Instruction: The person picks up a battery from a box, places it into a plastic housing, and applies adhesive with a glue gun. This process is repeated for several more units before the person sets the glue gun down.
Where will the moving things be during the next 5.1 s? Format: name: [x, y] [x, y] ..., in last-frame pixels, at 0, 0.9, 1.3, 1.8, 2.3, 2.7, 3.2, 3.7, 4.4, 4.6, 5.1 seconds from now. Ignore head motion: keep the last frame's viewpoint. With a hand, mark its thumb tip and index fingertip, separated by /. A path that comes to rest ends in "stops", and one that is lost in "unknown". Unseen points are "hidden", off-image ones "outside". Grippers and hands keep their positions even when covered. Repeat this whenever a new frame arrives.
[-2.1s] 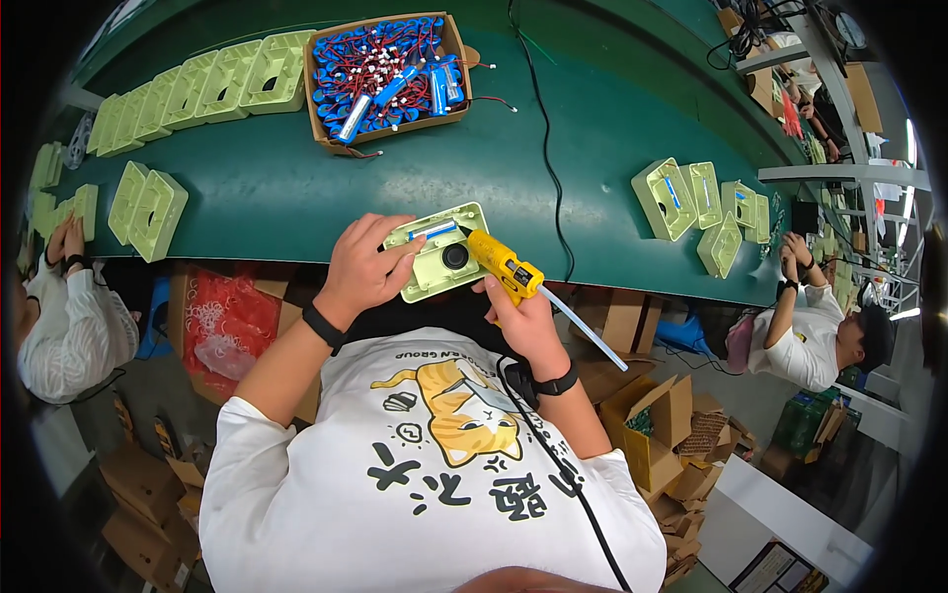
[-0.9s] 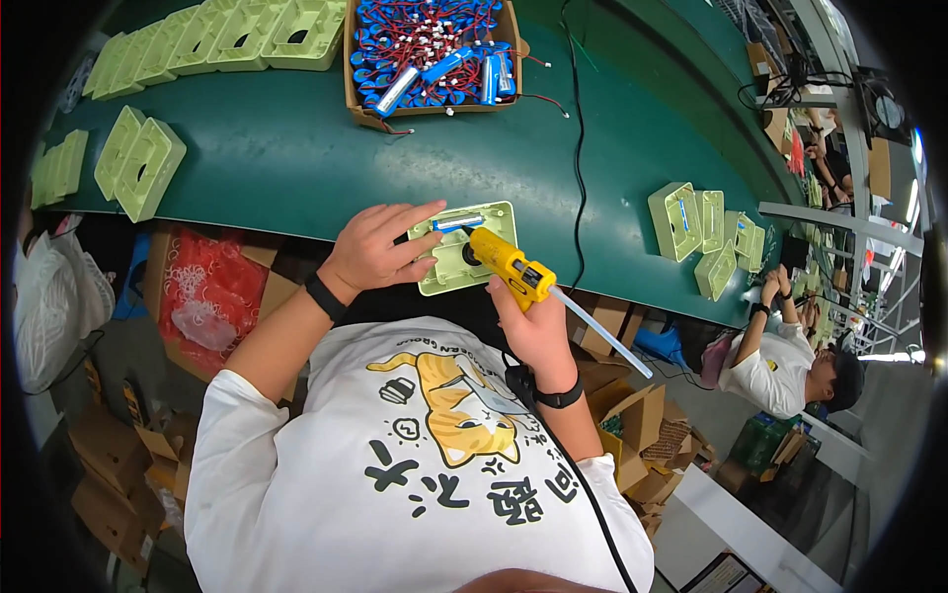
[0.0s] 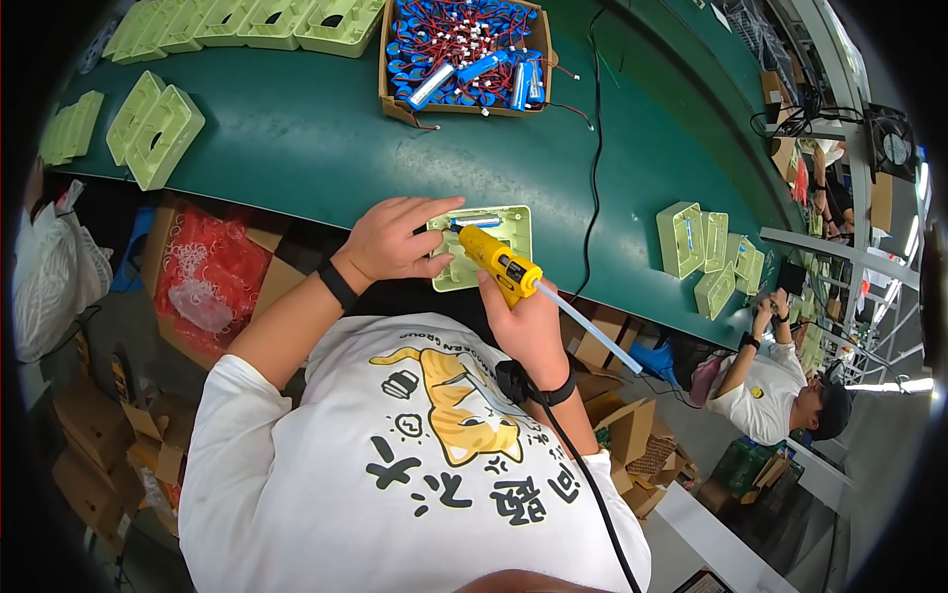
yellow hot glue gun: [499, 261] [512, 262] [542, 272] [594, 311] [607, 269] [597, 249] [591, 242] [584, 240] [559, 264] [526, 252] [510, 235]
light green plastic housing: [481, 248] [479, 245] [475, 242] [650, 163] [707, 159] stops
light green plastic housing: [133, 117] [133, 117] [133, 117] [133, 117] [133, 117] [152, 110] [204, 182] [487, 250] [499, 246] stops
light green plastic housing: [164, 138] [164, 138] [164, 138] [164, 138] [164, 138] [195, 120] [258, 118] [503, 168] [540, 173] stops
blue battery with wire lead: [477, 222] [472, 223] [467, 223] [654, 157] hidden hidden hidden hidden hidden hidden hidden
blue battery with wire lead: [431, 86] [431, 86] [431, 86] [431, 86] [431, 86] [431, 86] [431, 86] [431, 86] [466, 55] [456, 59] [391, 134]
blue battery with wire lead: [478, 67] [478, 67] [478, 67] [478, 67] [478, 67] [478, 67] [478, 67] [478, 67] [421, 106] [406, 117] [375, 143]
left hand: [445, 254]/[417, 243] [444, 251]/[421, 236] [448, 275]/[456, 199] [591, 200]/[616, 164] [234, 98]/[222, 77] [157, 136]/[160, 116] [217, 139]/[214, 136] [473, 205]/[473, 203] [456, 68]/[433, 56] [455, 72]/[429, 63] [390, 145]/[371, 137]
right hand: [482, 276]/[487, 268] [491, 276]/[496, 265] [529, 285]/[516, 274] [585, 323]/[562, 318] [602, 276]/[583, 271] [585, 253]/[573, 248] [584, 248]/[571, 241] [571, 249]/[561, 242] [547, 275]/[537, 264] [516, 269]/[510, 257] [497, 256]/[502, 251]

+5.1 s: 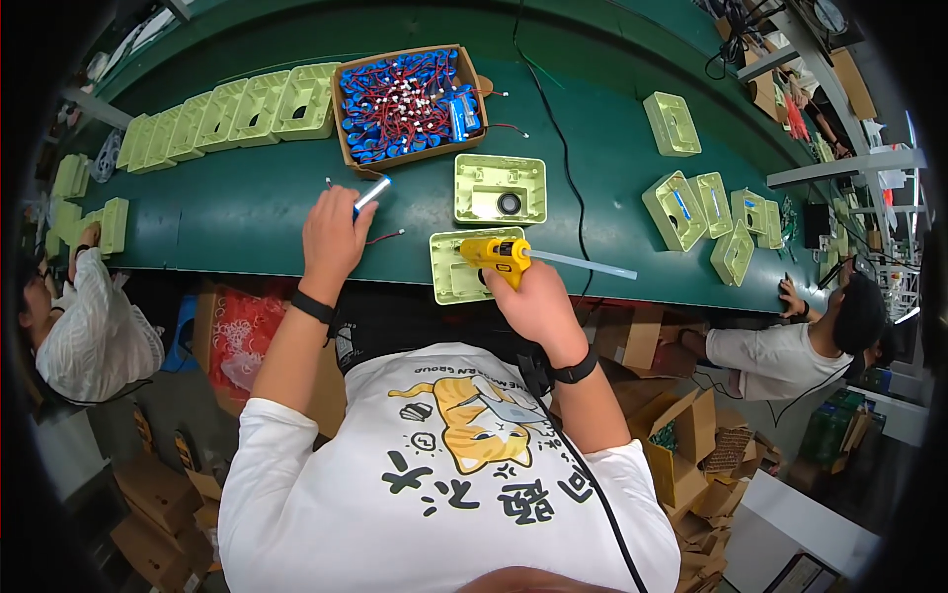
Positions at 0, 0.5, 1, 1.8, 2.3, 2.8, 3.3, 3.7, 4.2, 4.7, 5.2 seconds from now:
yellow hot glue gun: [496, 255] [541, 276] [536, 278] [536, 278] [536, 283] [529, 284] [527, 284] [528, 284] [533, 287] [496, 290] [493, 287]
blue battery with wire lead: [370, 194] [366, 183] [482, 248] [476, 245] [476, 247] [476, 247] [472, 245] [473, 248] [467, 257] stops
left hand: [372, 203]/[356, 201] [362, 193]/[351, 180] [467, 259]/[473, 243] [461, 257]/[463, 247] [447, 261]/[455, 252] [458, 263]/[453, 257] [451, 272]/[455, 254] [450, 276]/[459, 245] [441, 287]/[453, 267] [450, 323]/[434, 237] [452, 323]/[437, 240]
right hand: [487, 275]/[495, 272] [526, 288]/[529, 282] [521, 288]/[523, 277] [518, 286]/[522, 277] [521, 297]/[520, 285] [513, 296]/[509, 286] [512, 293]/[511, 284] [510, 298]/[507, 288] [518, 300]/[515, 290] [485, 307]/[487, 299] [481, 306]/[487, 302]

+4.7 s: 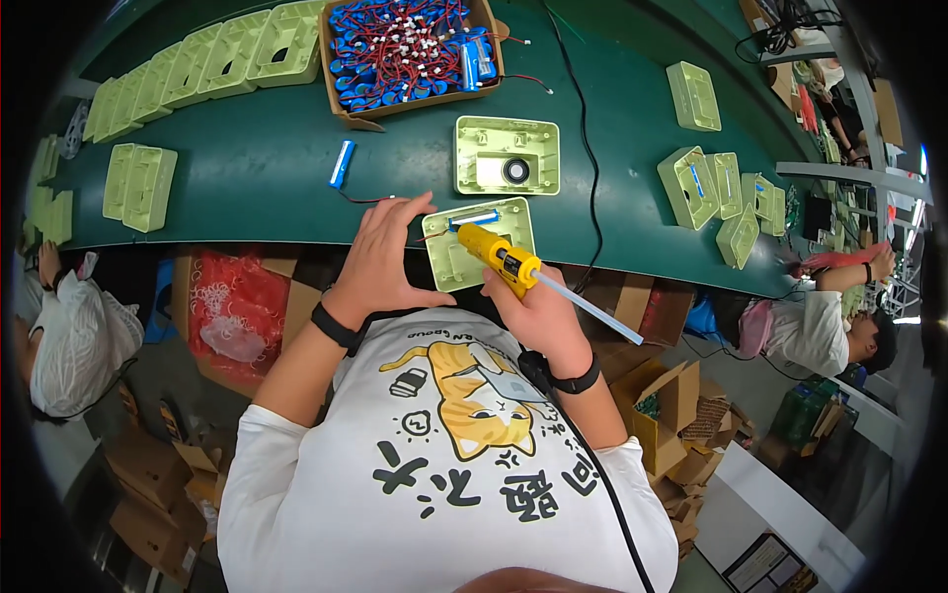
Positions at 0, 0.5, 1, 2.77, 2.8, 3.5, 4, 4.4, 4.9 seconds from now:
yellow hot glue gun: [499, 256] [497, 254] [506, 253] [613, 239] [614, 231] [586, 238] [524, 198] [524, 201] [549, 215]
light green plastic housing: [478, 245] [479, 244] [481, 243] [656, 216] stops
light green plastic housing: [507, 156] [507, 156] [507, 156] [507, 156] [507, 156] [504, 202] [500, 206] [496, 208] [481, 209]
blue battery with wire lead: [474, 219] [474, 218] [475, 219] [663, 206] stops
blue battery with wire lead: [342, 163] [342, 163] [342, 163] [347, 154] [342, 154] [376, 202] [378, 201] [387, 198] [461, 216]
left hand: [447, 291]/[434, 197] [449, 290]/[437, 200] [450, 290]/[439, 204] [346, 146]/[327, 130] [346, 149]/[328, 133] [385, 206]/[388, 192] [378, 210]/[376, 183] [390, 212]/[384, 199] [457, 230]/[456, 212]
right hand: [488, 276]/[489, 266] [483, 274]/[488, 268] [488, 273]/[492, 269] [607, 251]/[587, 247] [604, 239]/[586, 234] [566, 247]/[558, 234] [512, 221]/[511, 226] [514, 226]/[512, 232] [533, 232]/[530, 225]

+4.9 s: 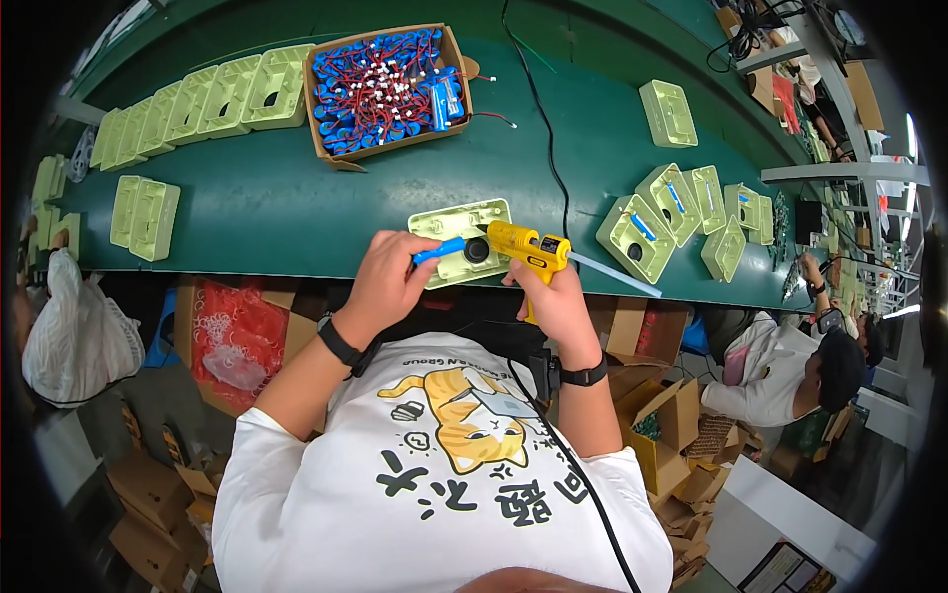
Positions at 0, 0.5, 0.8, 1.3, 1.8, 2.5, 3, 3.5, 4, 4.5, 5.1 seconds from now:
yellow hot glue gun: [527, 246] [506, 258] [503, 259] [520, 257] [522, 259] [518, 260] [514, 266] [473, 255] [477, 259] [485, 257] [558, 280]
light green plastic housing: [461, 243] [461, 244] [461, 244] [461, 244] [461, 244] [458, 245] [454, 247] [458, 249] [458, 248] [458, 244] [575, 161]
blue battery with wire lead: [440, 251] [452, 224] [450, 229] [455, 225] [458, 223] [454, 223] [450, 225] [453, 226] [453, 226] [453, 224] [567, 149]
left hand: [438, 263]/[436, 247] [446, 235]/[449, 213] [443, 243]/[439, 225] [447, 240]/[442, 225] [443, 239]/[437, 231] [438, 259]/[442, 234] [431, 289]/[437, 234] [433, 290]/[424, 243] [434, 289]/[421, 241] [431, 283]/[413, 240] [543, 195]/[539, 167]
right hand: [511, 263]/[510, 256] [496, 271]/[503, 271] [497, 274]/[506, 277] [503, 269]/[508, 261] [505, 271]/[507, 267] [499, 270]/[503, 264] [496, 278]/[502, 269] [459, 270]/[466, 266] [461, 273]/[469, 271] [471, 271]/[482, 257] [553, 296]/[532, 281]

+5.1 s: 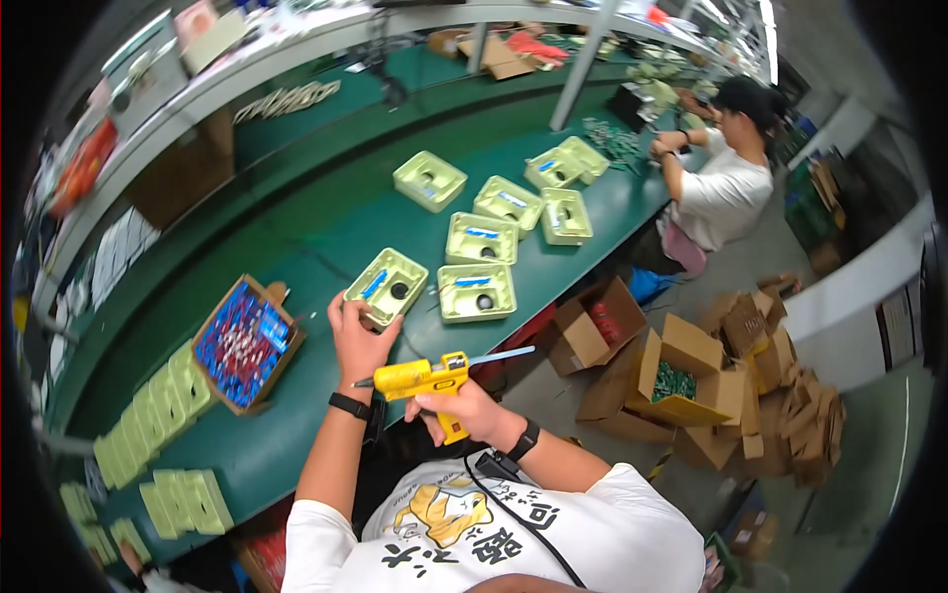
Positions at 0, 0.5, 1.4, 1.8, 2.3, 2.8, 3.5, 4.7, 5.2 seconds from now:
yellow hot glue gun: [422, 380] [441, 356] [413, 346] [414, 347] [412, 352] [412, 348] [408, 347] [394, 366] [414, 346]
light green plastic housing: [385, 286] [418, 222] stops
light green plastic housing: [176, 500] [176, 500] [176, 499] [200, 495] [265, 512] [328, 438] stops
light green plastic housing: [206, 501] [206, 501] [210, 491] [233, 473] [258, 459] [319, 374] stops
blue battery with wire lead: [375, 283] [408, 217] stops
blue battery with wire lead: [277, 325] [277, 325] [277, 325] [277, 325] [277, 325] [277, 325] [283, 320] [297, 435] [277, 445]
blue battery with wire lead: [271, 335] [271, 335] [271, 335] [271, 335] [271, 335] [271, 335] hidden [318, 435] [297, 437]
left hand: [392, 325]/[371, 311] [350, 410]/[347, 407] [225, 491]/[190, 492] [224, 490]/[229, 478] [260, 493]/[255, 493] [302, 374]/[299, 362] [278, 330]/[278, 311] [304, 422]/[301, 402] [285, 433]/[280, 421]
right hand: [424, 394]/[409, 394] [432, 370]/[419, 362] [408, 366]/[402, 355] [406, 367]/[400, 355] [405, 372]/[398, 364] [404, 367]/[396, 359] [401, 366]/[393, 356] [392, 384]/[384, 383] [410, 363]/[403, 365]

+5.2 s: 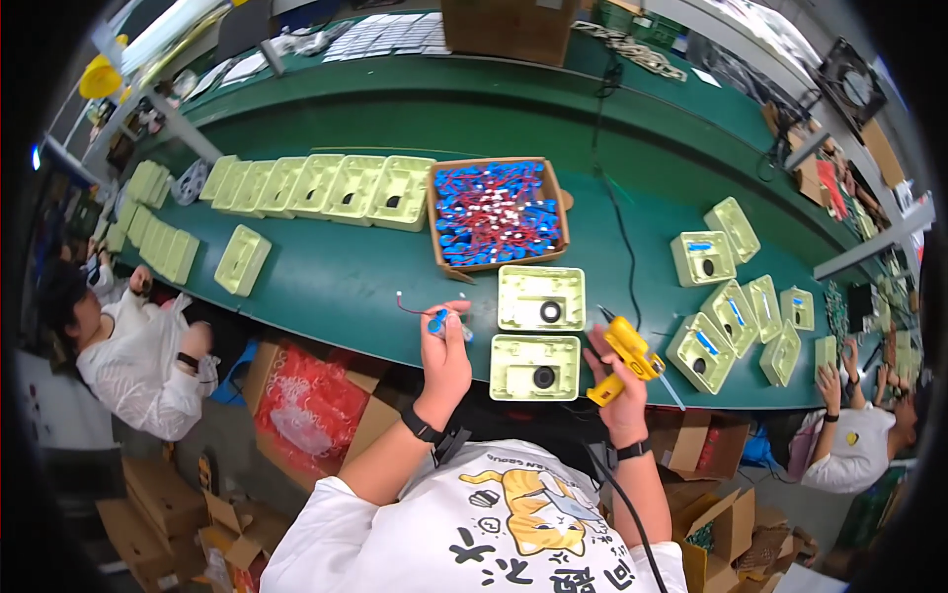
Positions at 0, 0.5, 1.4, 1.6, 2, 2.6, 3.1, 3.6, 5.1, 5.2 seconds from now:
yellow hot glue gun: [630, 350] [638, 354] [564, 375] [551, 365] [555, 371] [576, 387] [572, 393] [584, 387] stops
blue battery with wire lead: [438, 320] [399, 309] [478, 327] [476, 328] [466, 320] [526, 353] stops
blue battery with wire lead: [461, 329] [422, 292] stops
left hand: [453, 315]/[453, 301] [411, 303]/[399, 292] [472, 333]/[477, 318] [470, 335]/[470, 325] [461, 330]/[459, 323] [519, 364]/[518, 353] [514, 363]/[518, 351] [514, 362]/[517, 354] [501, 385]/[512, 362] [500, 391]/[511, 361]
right hand: [615, 360]/[605, 355] [627, 360]/[616, 358] [553, 392]/[545, 385] [539, 383]/[533, 383] [547, 391]/[539, 392] [562, 403]/[561, 403] stops

